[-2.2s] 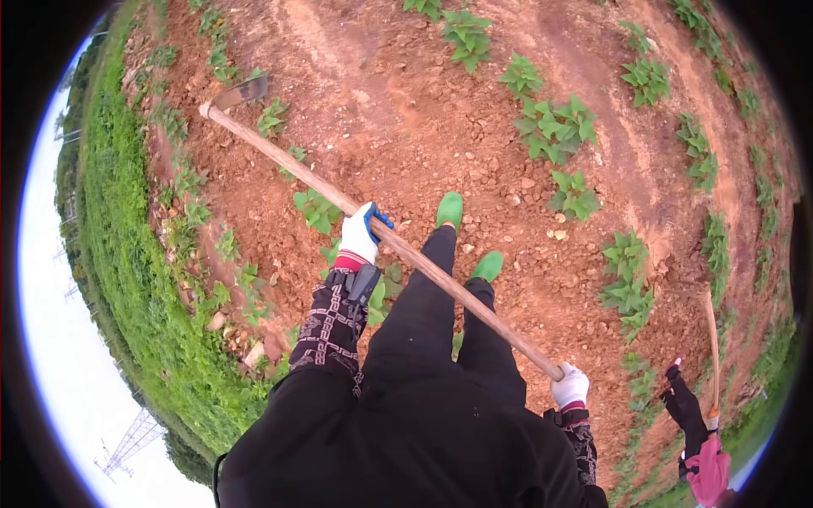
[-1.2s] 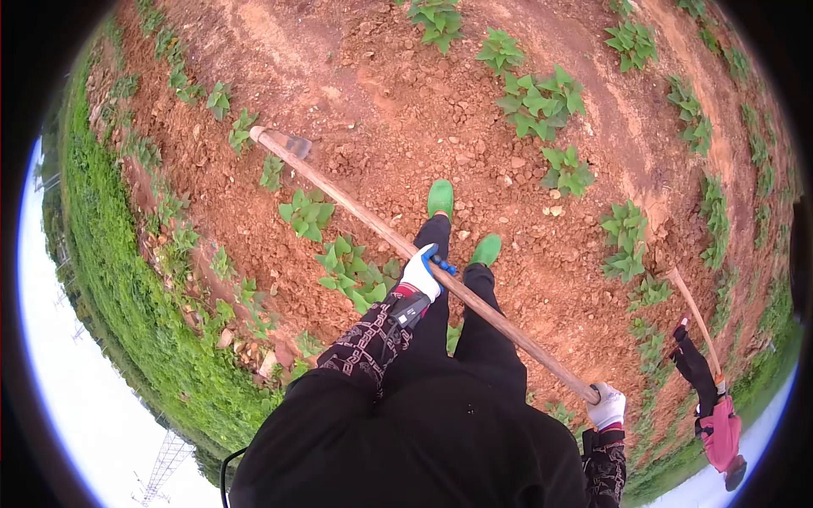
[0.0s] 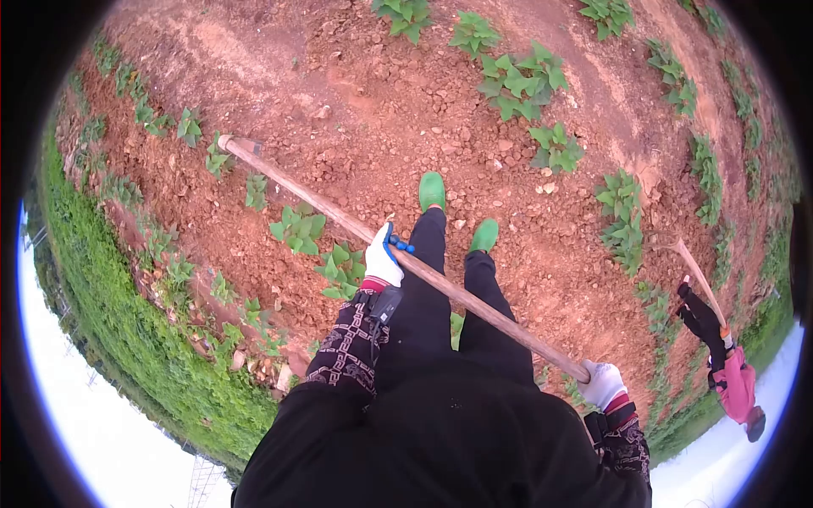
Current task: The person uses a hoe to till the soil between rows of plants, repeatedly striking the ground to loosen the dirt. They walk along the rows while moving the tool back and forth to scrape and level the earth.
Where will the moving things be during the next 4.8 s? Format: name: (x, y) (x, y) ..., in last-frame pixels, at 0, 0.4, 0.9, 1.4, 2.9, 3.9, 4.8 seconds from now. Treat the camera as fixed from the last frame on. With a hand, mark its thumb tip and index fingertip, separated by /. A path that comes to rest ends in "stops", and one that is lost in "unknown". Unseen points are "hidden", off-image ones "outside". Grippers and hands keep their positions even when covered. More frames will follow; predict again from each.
long wooden-handled hoe: (398, 257) (398, 254) (389, 247) (396, 263) (424, 304) (427, 297) (373, 246)
left hand: (386, 224)/(387, 238) (387, 222)/(385, 237) (355, 206)/(356, 216) (354, 214)/(354, 221) (352, 220)/(350, 229) (351, 215)/(351, 225) (366, 218)/(366, 227)
right hand: (579, 383)/(585, 375) (583, 382)/(586, 377) (588, 388)/(592, 382) (579, 400)/(582, 394) (567, 417)/(568, 408) (572, 410)/(572, 398) (560, 384)/(565, 379)

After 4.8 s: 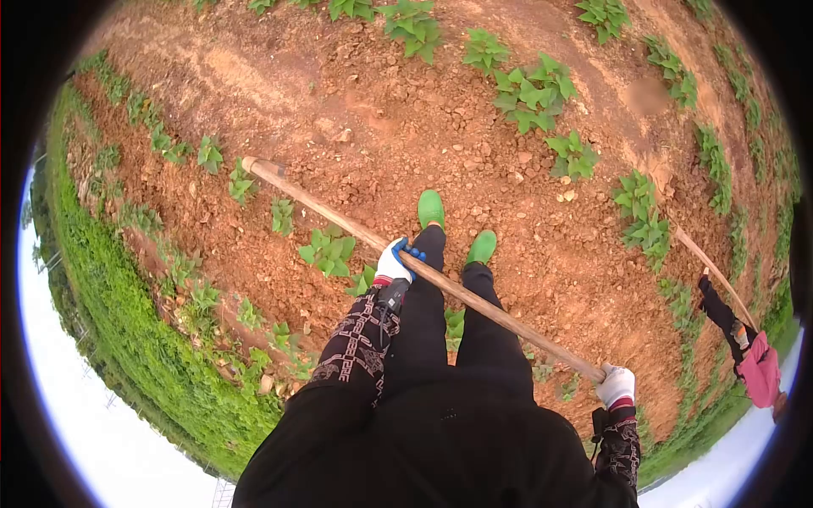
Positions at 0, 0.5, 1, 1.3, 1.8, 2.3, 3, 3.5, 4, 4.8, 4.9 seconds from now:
long wooden-handled hoe: (413, 263) (340, 232) (380, 260) (375, 256) (305, 197) (370, 238) (343, 218) (433, 289) (390, 290) (494, 305) (490, 303)
left hand: (402, 237)/(403, 245) (306, 192)/(307, 201) (366, 229)/(367, 237) (365, 226)/(364, 236) (288, 163)/(289, 175) (365, 208)/(363, 220) (316, 180)/(320, 196) (420, 254)/(421, 270) (369, 252)/(367, 270) (458, 259)/(461, 271) (462, 264)/(464, 275)
right hand: (598, 382)/(603, 377) (543, 346)/(549, 335) (553, 397)/(560, 387) (560, 377)/(565, 369) (495, 332)/(498, 318) (555, 397)/(565, 387) (536, 354)/(540, 344) (590, 428)/(597, 421) (568, 387)/(571, 381) (648, 419)/(653, 415) (645, 417)/(650, 413)

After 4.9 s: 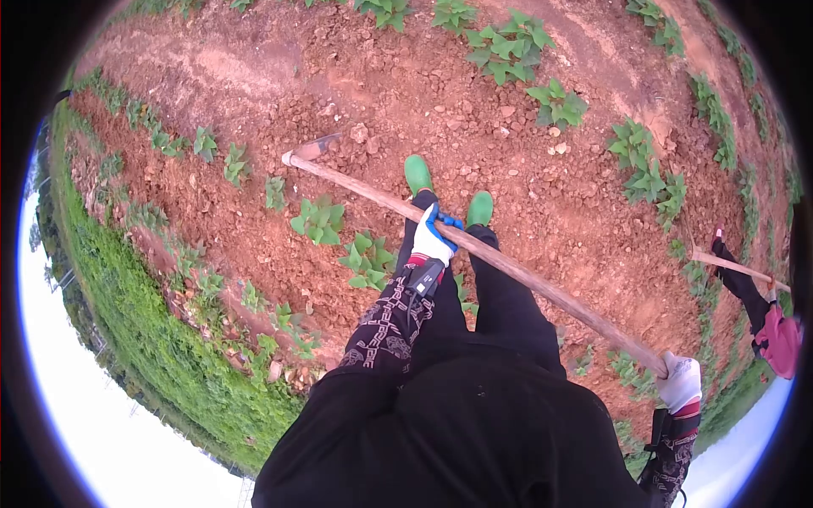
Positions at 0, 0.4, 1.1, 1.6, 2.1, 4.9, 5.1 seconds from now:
long wooden-handled hoe: (460, 237) (386, 236) (467, 259) (413, 240) (336, 170) hidden (387, 185)
left hand: (434, 205)/(437, 217) (363, 204)/(364, 216) (455, 225)/(455, 238) (401, 211)/(399, 225) (318, 143)/(322, 156) unknown
right hand: (661, 375)/(666, 370) (595, 336)/(598, 327) (641, 407)/(647, 401) (613, 341)/(617, 333) (508, 269)/(511, 260) unknown

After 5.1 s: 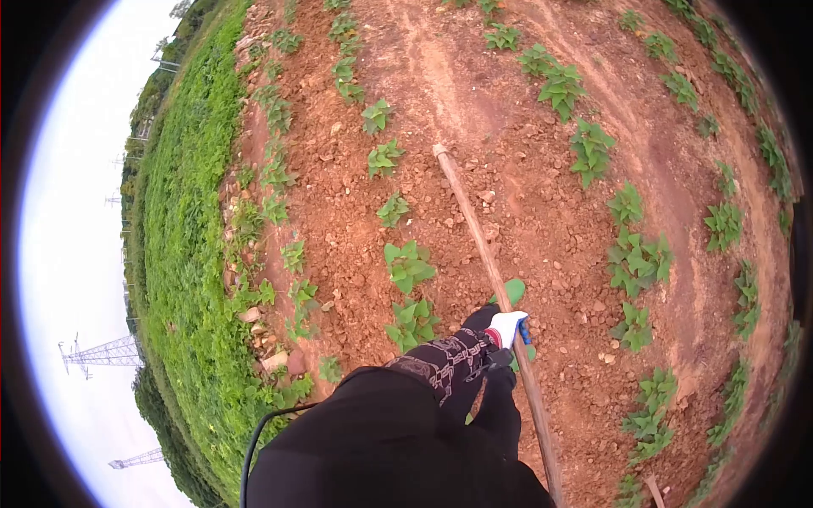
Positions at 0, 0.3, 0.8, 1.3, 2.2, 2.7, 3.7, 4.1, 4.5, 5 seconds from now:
long wooden-handled hoe: (511, 317) (505, 313) (474, 236) (506, 342) (500, 331) (516, 402) (450, 184) (474, 241) (454, 203) (467, 247)
left hand: (526, 312)/(524, 320) (520, 309)/(516, 317) (476, 198)/(472, 210) (508, 299)/(502, 309) (499, 282)/(491, 292) (525, 381)/(518, 390) (447, 149)/(441, 157) (482, 228)/(476, 235) (462, 186)/(457, 194) (480, 239)/(476, 247)
right hand: outside outside/(550, 507) (528, 432)/(534, 427) outside (523, 498)/(529, 494) outside (517, 352)/(520, 349) (522, 428)/(531, 426) (531, 391)/(538, 385) (532, 438)/(540, 437)

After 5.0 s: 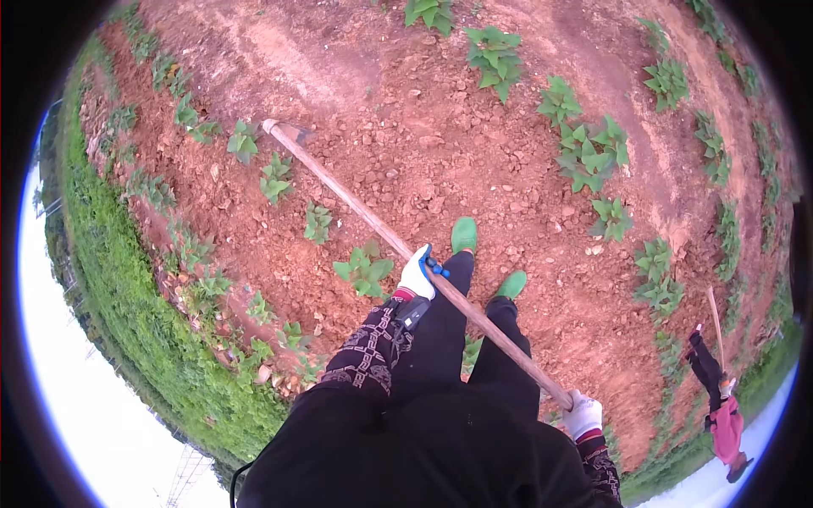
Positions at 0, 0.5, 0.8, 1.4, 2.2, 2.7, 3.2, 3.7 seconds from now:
long wooden-handled hoe: (418, 264) (322, 203) (312, 188) (375, 216) (405, 258) (324, 215) (381, 206) (378, 209)
left hand: (426, 245)/(427, 257) (306, 169)/(309, 183) (291, 153)/(294, 160) (385, 198)/(385, 210) (402, 230)/(401, 245) (320, 184)/(322, 202) (390, 186)/(388, 198) (381, 181)/(380, 194)
right hand: (564, 406)/(571, 401) (515, 317)/(517, 307) (474, 304)/(478, 292) (533, 365)/(537, 356) (556, 404)/(562, 392) (515, 326)/(516, 317) (501, 343)/(508, 335) (506, 354)/(511, 345)

